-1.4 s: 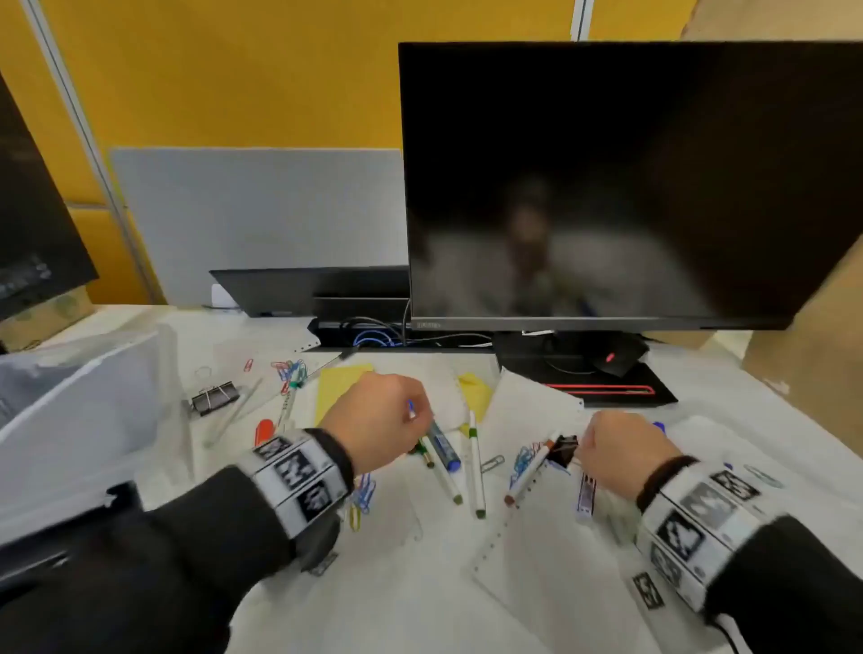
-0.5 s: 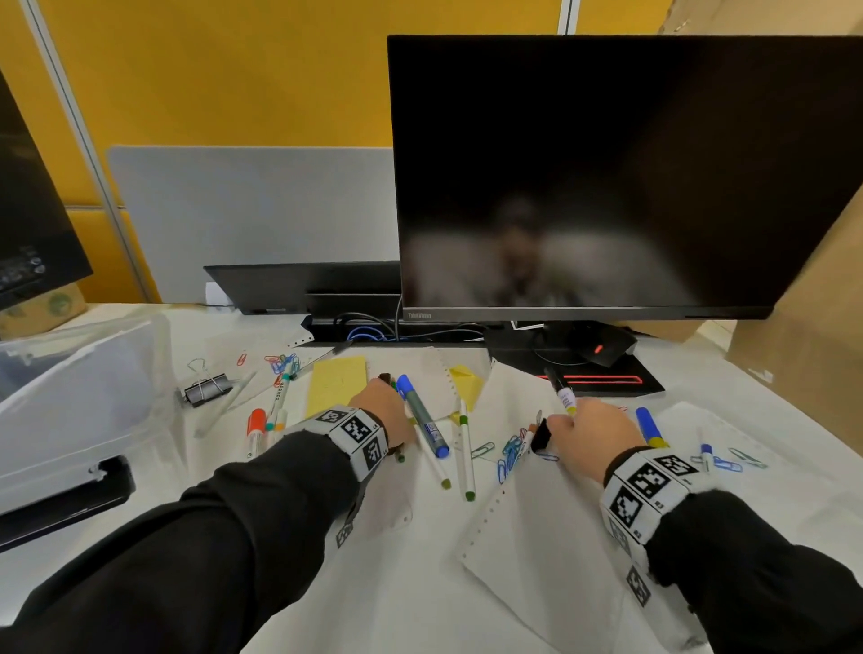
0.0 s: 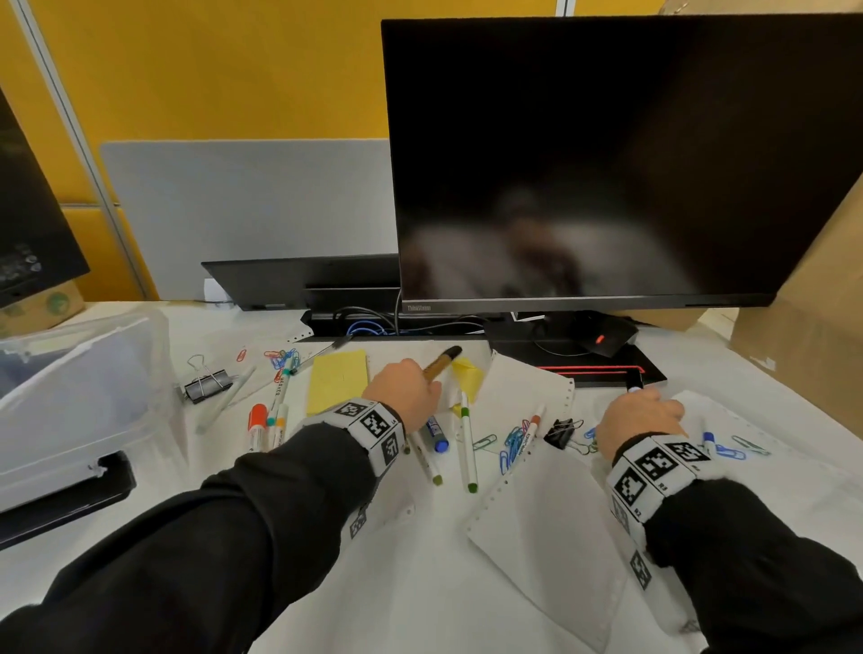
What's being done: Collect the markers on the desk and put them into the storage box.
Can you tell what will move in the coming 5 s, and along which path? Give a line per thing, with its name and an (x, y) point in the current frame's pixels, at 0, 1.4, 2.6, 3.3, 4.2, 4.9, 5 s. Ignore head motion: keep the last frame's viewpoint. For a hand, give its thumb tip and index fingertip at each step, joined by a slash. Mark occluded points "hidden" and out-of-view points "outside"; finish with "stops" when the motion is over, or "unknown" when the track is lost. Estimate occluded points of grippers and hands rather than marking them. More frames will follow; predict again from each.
gold marker with black cap: (437, 365) (450, 347) (440, 387) (425, 366) hidden hidden hidden
blue marker: (434, 432) hidden (415, 426) hidden hidden hidden hidden
black-capped marker: (634, 383) (467, 304) (465, 318) (478, 285) hidden hidden hidden
yellow marker with blue cap: hidden (474, 374) (458, 405) (453, 354) hidden hidden hidden
white marker with red cap: (258, 429) (258, 429) (382, 386) (404, 345) hidden hidden hidden
left hand: (436, 377)/(418, 386) (475, 409)/(462, 370) (385, 371)/(380, 384) (438, 449)/(444, 434) unknown
right hand: (612, 430)/(644, 403) (406, 353)/(434, 369) (395, 358)/(402, 372) (387, 341)/(395, 341) unknown

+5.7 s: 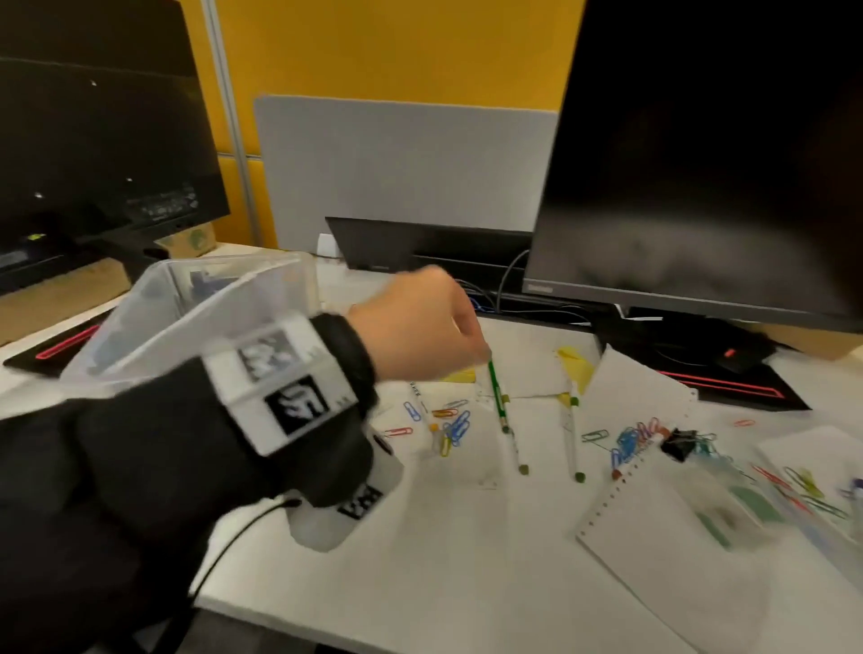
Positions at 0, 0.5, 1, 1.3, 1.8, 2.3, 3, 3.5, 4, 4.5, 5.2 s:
thin white marker with green band: (576, 434) (576, 449) (602, 363) (628, 422) (600, 364) (577, 361) hidden hidden (615, 364) (596, 368) (583, 382)
thin white marker with brown band: (638, 453) (638, 453) (638, 453) (632, 419) (623, 359) (587, 361) (597, 362) (612, 353) (629, 355) hidden hidden
thin white marker with blue band: hidden hidden (805, 443) (764, 380) (685, 359) (596, 326) (606, 334) (623, 326) (640, 319) (617, 328) (594, 357)
thin white marker with olive end: (515, 438) hidden hidden hidden hidden hidden (498, 455) (586, 465) (581, 441) (622, 489) (631, 517)
green pencil: (498, 395) (498, 395) (498, 395) (498, 395) (498, 395) (498, 395) (500, 362) (638, 348) (644, 371) (620, 356) (615, 364)

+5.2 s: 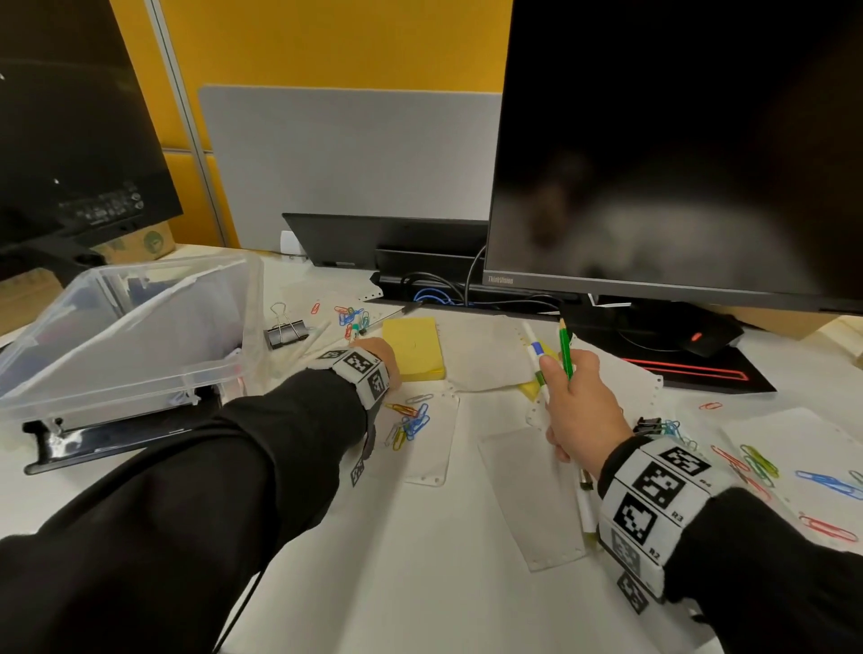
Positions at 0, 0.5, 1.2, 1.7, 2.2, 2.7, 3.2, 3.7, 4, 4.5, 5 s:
thin white marker with green band: (541, 372) (535, 381) hidden hidden (564, 354) hidden hidden hidden (560, 357) (594, 345) (618, 319)
thin white marker with brown band: hidden (542, 368) (554, 347) (564, 329) (573, 338) hidden hidden hidden hidden hidden hidden
thin white marker with blue band: (537, 351) (526, 354) (537, 308) (552, 317) (560, 315) (557, 312) (557, 312) (554, 312) (553, 312) (598, 285) (636, 262)
thin white marker with olive end: (585, 510) (584, 502) (587, 482) (580, 489) (583, 497) (580, 493) (581, 492) (583, 494) (579, 489) (577, 460) (570, 434)
green pencil: (566, 355) (549, 361) (569, 331) (576, 328) (582, 326) (573, 330) (572, 329) (569, 325) (574, 329) (620, 310) (652, 287)
thin white marker with yellow band: hidden hidden (516, 361) (550, 376) (540, 380) (538, 378) (539, 371) (541, 368) (539, 394) (567, 366) (583, 339)
thin white marker with teal end: hidden hidden (530, 371) (554, 423) (554, 419) (546, 413) (545, 407) (544, 408) (552, 404) (582, 355) (599, 339)
slim white pen: (305, 345) (305, 345) (305, 345) (305, 345) (353, 315) (394, 288) (373, 283) (406, 311) (435, 335) (518, 405) (548, 409)
grey pen: (391, 316) (391, 316) (391, 316) (391, 316) (391, 316) (391, 316) (391, 316) (387, 309) (428, 280) (577, 281) (618, 258)
left hand: (389, 371)/(378, 369) (359, 345)/(345, 340) (542, 388)/(524, 398) (555, 428)/(565, 417) (334, 360)/(327, 357) (387, 318)/(385, 313) (379, 318)/(371, 321) (371, 328)/(359, 326) (442, 323)/(428, 332) (559, 383)/(556, 362) (589, 395)/(569, 388)
right hand: (545, 351)/(552, 353) (515, 379)/(525, 396) (539, 325)/(524, 367) (535, 357)/(544, 384) (540, 351)/(547, 383) (519, 342)/(537, 372) (522, 339)/(539, 366) (526, 341)/(535, 365) (520, 363)/(535, 367) (533, 314)/(544, 328) (560, 310)/(580, 307)

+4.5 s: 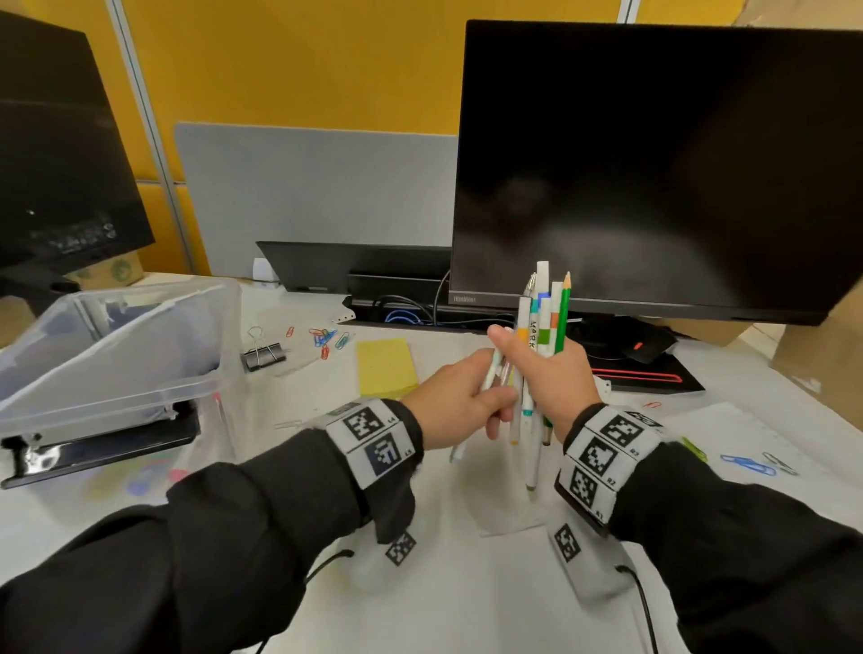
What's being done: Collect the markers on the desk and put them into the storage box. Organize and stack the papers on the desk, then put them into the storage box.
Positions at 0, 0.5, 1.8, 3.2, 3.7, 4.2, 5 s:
thin white marker with green band: (543, 351) (562, 328) (524, 342) hidden hidden hidden hidden
thin white marker with blue band: (543, 299) (573, 279) (532, 302) hidden hidden hidden hidden
thin white marker with olive end: (534, 452) (528, 431) (515, 409) hidden hidden hidden hidden
green pencil: (562, 320) (586, 300) (540, 309) hidden hidden hidden hidden
thin white marker with yellow band: (519, 367) (531, 344) (516, 356) hidden hidden hidden hidden
thin white marker with teal end: (531, 357) (545, 344) (510, 356) hidden hidden hidden hidden
slim white pen: (479, 401) (504, 403) hidden hidden hidden hidden hidden
grey pen: (527, 297) (559, 277) hidden hidden hidden hidden hidden
white perforated paper sheet: (506, 492) (506, 492) (506, 492) (506, 492) (506, 492) (506, 492) (507, 430)
left hand: (516, 385)/(513, 368) (542, 394)/(526, 391) (527, 376)/(538, 364) unknown
right hand: (490, 326)/(501, 338) (514, 322)/(530, 319) (477, 350)/(484, 333) unknown

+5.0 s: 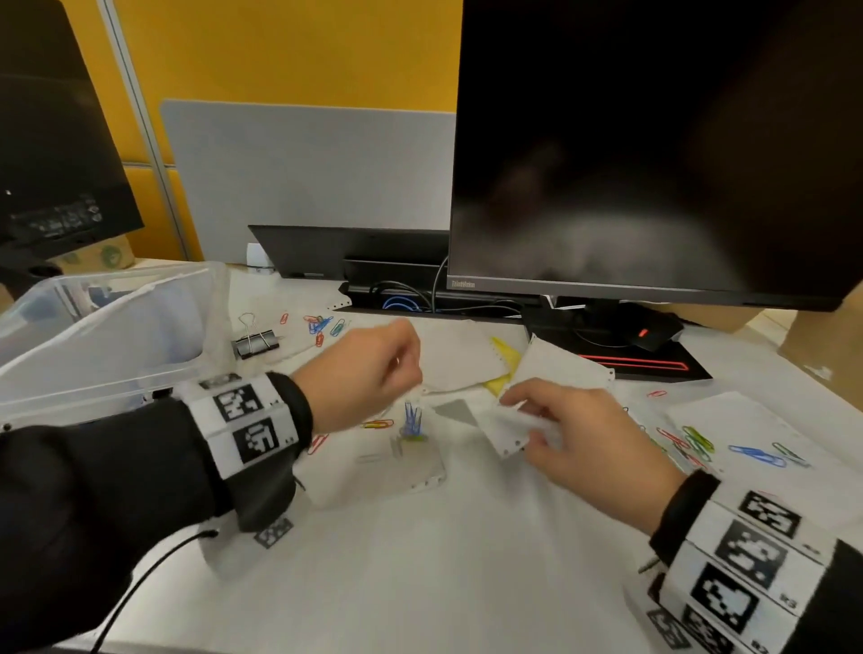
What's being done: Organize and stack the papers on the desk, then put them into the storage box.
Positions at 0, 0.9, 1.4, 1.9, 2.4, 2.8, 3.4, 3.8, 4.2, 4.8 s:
white perforated paper sheet: (506, 421) (519, 376) (543, 336) (543, 323) (518, 347) (514, 366) (492, 317) (490, 320) (493, 309) (433, 316)
white perforated paper sheet: (378, 458) (387, 424) (383, 424) (423, 383) (490, 369) (494, 381) (474, 326) (475, 329) (480, 323) (428, 330)
white perforated paper sheet: (748, 445) (748, 445) (748, 445) (748, 445) (748, 445) (748, 445) (734, 424) (658, 377) (535, 325) (450, 310)
white perforated paper sheet: (560, 371) (560, 371) (560, 371) (560, 371) (560, 371) (560, 371) (560, 371) (560, 371) (560, 371) (545, 386)
left hand: (424, 354)/(418, 363) (420, 463)/(415, 457) (419, 460)/(424, 456) (452, 322)/(449, 321) (473, 285)/(466, 269) (504, 322)/(464, 279) (446, 335)/(474, 319) (455, 350)/(474, 322) (500, 357)/(478, 296) (413, 302)/(406, 285)
right hand: (526, 431)/(490, 395) (549, 373)/(540, 352) (539, 384)/(529, 329) (504, 395)/(527, 324) (528, 372)/(552, 310) (581, 347)/(611, 292) (673, 417)/(665, 385) (653, 360)/(642, 352) (565, 311)/(538, 294) (574, 378)/(609, 367)

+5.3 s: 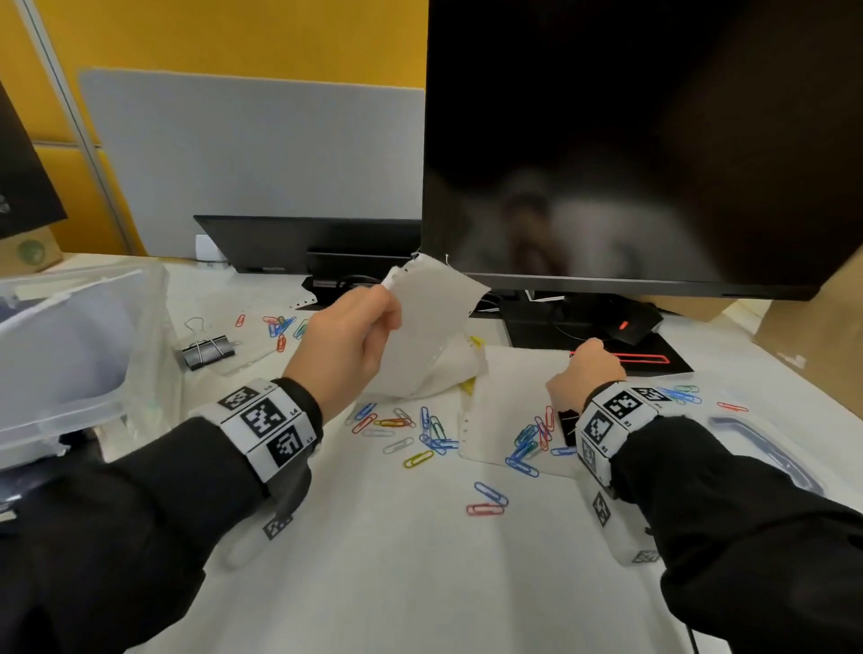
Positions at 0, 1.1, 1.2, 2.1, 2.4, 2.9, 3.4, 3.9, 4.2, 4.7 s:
white perforated paper sheet: (421, 321) (569, 347) (586, 345) (584, 320) (544, 328) (504, 337) (496, 335) (503, 335) stops
white perforated paper sheet: (519, 405) (556, 370) (566, 366) hidden hidden hidden hidden hidden hidden hidden
white perforated paper sheet: (456, 364) (469, 366) (460, 359) (503, 336) (512, 373) (492, 354) (484, 353) (488, 353) (493, 356) (498, 358)
small white perforated paper: (249, 347) (249, 347) (249, 347) (249, 347) (249, 347) (253, 352) (279, 402) (294, 404) (297, 413) (297, 337)
large black binder clip: (206, 352) (206, 352) (206, 352) (206, 352) (206, 352) (226, 393) (255, 454) (264, 477) stops
left hand: (385, 323)/(390, 324) (472, 335)/(471, 323) (457, 371)/(443, 341) (462, 288)/(462, 272) (440, 305)/(440, 273) (252, 377)/(237, 393) (292, 358)/(291, 354) (303, 403)/(250, 396) (290, 412)/(236, 392) (322, 334)/(297, 301)
right hand: (559, 377)/(581, 363) (597, 341)/(605, 271) (618, 347)/(582, 323) (575, 320)/(570, 292) (537, 344)/(553, 288) (524, 333)/(499, 291) (516, 331)/(496, 290) (524, 330)/(506, 288) stops

